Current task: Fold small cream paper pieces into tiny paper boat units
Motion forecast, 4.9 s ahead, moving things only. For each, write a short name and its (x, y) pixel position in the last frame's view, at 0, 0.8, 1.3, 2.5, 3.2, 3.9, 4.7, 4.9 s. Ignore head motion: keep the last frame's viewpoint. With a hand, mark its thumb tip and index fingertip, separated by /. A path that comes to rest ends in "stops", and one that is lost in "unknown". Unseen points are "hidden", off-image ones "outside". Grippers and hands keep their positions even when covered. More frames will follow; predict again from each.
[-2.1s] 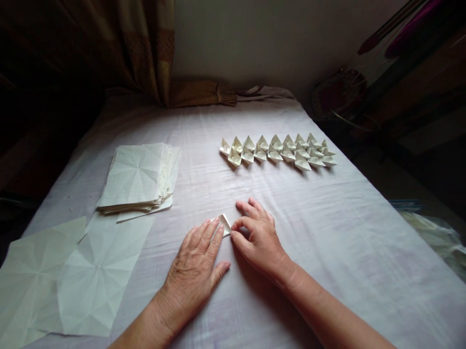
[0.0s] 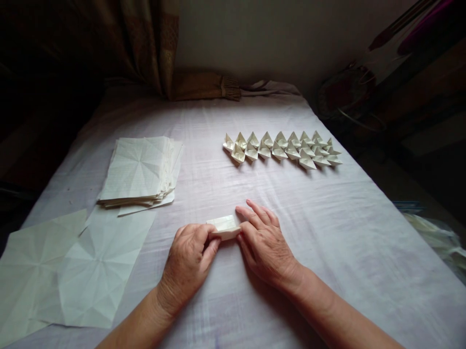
left hand: (214, 238)/(216, 236) (226, 247)/(235, 228) (226, 248)/(231, 228) (226, 250)/(232, 227) (227, 250)/(233, 228) (230, 262)/(233, 236) (211, 268)/(216, 244) (210, 268)/(216, 245)
right hand: (243, 233)/(238, 237) (238, 227)/(238, 233) (238, 224)/(238, 227) (243, 223)/(230, 216) (239, 225)/(234, 208) (235, 239)/(229, 217) (225, 264)/(215, 236) (243, 256)/(231, 232)

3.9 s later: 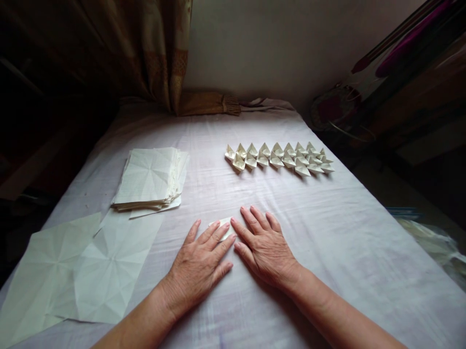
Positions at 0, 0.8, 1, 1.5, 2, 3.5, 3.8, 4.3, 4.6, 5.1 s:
small cream folding paper: (224, 229) (221, 229) (223, 230) (218, 231) (218, 229) (224, 228) (224, 230) (221, 233) (226, 232) (233, 228)
left hand: (233, 263)/(235, 239) (215, 267)/(220, 246) (215, 267)/(219, 247) (215, 268)/(219, 247) (231, 255)/(224, 229) (224, 264)/(226, 237) (225, 274)/(224, 243) (223, 264)/(220, 242) (234, 261)/(228, 236) (235, 239)/(239, 220)
right hand: (237, 242)/(232, 221) (228, 265)/(218, 238) (244, 258)/(234, 235) (224, 258)/(217, 229) (223, 250)/(219, 221) (230, 246)/(227, 218) (231, 242)/(229, 217) (234, 256)/(232, 230) stops

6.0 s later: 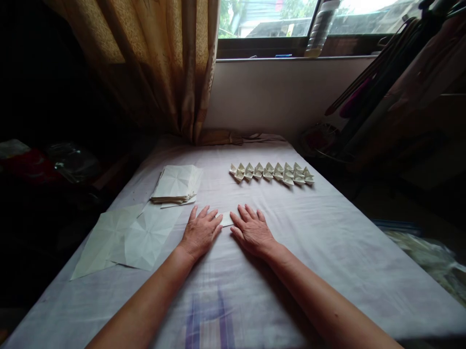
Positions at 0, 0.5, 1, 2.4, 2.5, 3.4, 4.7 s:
left hand: (220, 226)/(224, 218) (220, 225)/(220, 212) (220, 225)/(223, 211) (219, 220)/(229, 220) (220, 222)/(231, 222) (231, 226)/(232, 228) (230, 221)/(228, 228)
right hand: (231, 228)/(230, 214) (231, 226)/(231, 212) (238, 224)/(237, 219) (243, 224)/(234, 217) (243, 224)/(234, 217) (240, 227)/(237, 227) (246, 222)/(239, 222)

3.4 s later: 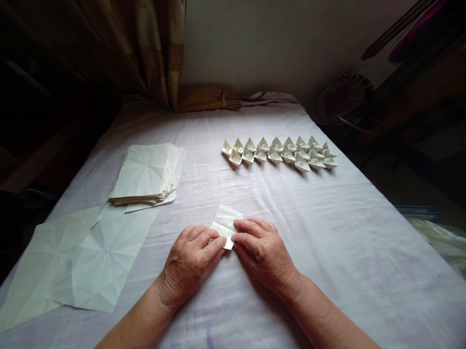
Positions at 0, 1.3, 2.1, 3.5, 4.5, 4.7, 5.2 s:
left hand: (223, 245)/(226, 243) (224, 231)/(220, 239) (224, 229)/(219, 238) (222, 228)/(218, 237) (218, 249)/(225, 236) (218, 251)/(225, 237) (215, 245)/(223, 235)
right hand: (237, 240)/(233, 239) (246, 234)/(236, 233) (245, 244)/(233, 233) (240, 242)/(228, 230) stops

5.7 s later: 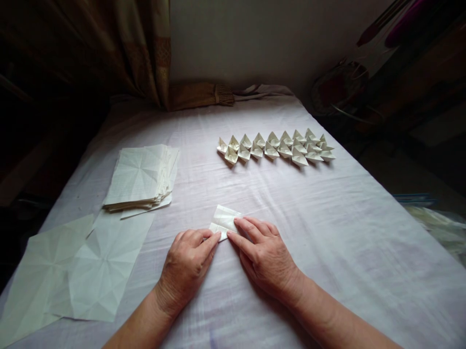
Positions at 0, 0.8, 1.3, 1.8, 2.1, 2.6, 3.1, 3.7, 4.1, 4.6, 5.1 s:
small cream folding paper: (224, 223) (224, 223) (223, 224) (224, 225) (226, 224) (228, 221) (225, 236) (217, 237) stops
left hand: (214, 244)/(220, 236) (214, 251)/(224, 238) (208, 262)/(216, 246) (212, 263)/(220, 248) (220, 250)/(217, 251) (218, 235)/(221, 238) (210, 249)/(219, 245) (210, 267)/(224, 254) stops
right hand: (239, 243)/(228, 233) (236, 243)/(224, 232) (237, 245)/(225, 234) (241, 244)/(229, 234) (245, 243)/(231, 233) (250, 235)/(236, 222) (236, 249)/(229, 245) (231, 244)/(232, 244) (227, 233)/(229, 238) stops

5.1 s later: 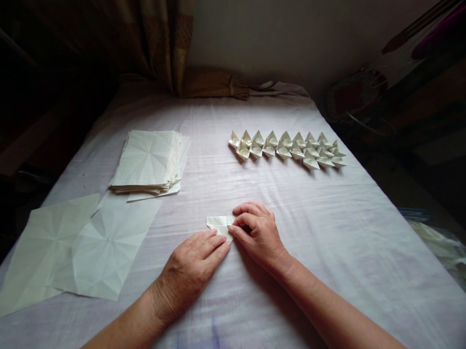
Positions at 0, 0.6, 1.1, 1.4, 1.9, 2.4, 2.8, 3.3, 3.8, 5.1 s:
right hand: (231, 225)/(234, 230) (232, 225)/(234, 230) (239, 230)/(238, 233) (239, 235)/(239, 238) (232, 228)/(237, 231) (231, 228)/(236, 231) (229, 228)/(236, 232) (229, 230)/(232, 222) (242, 224)/(245, 212) (235, 253)/(227, 229)

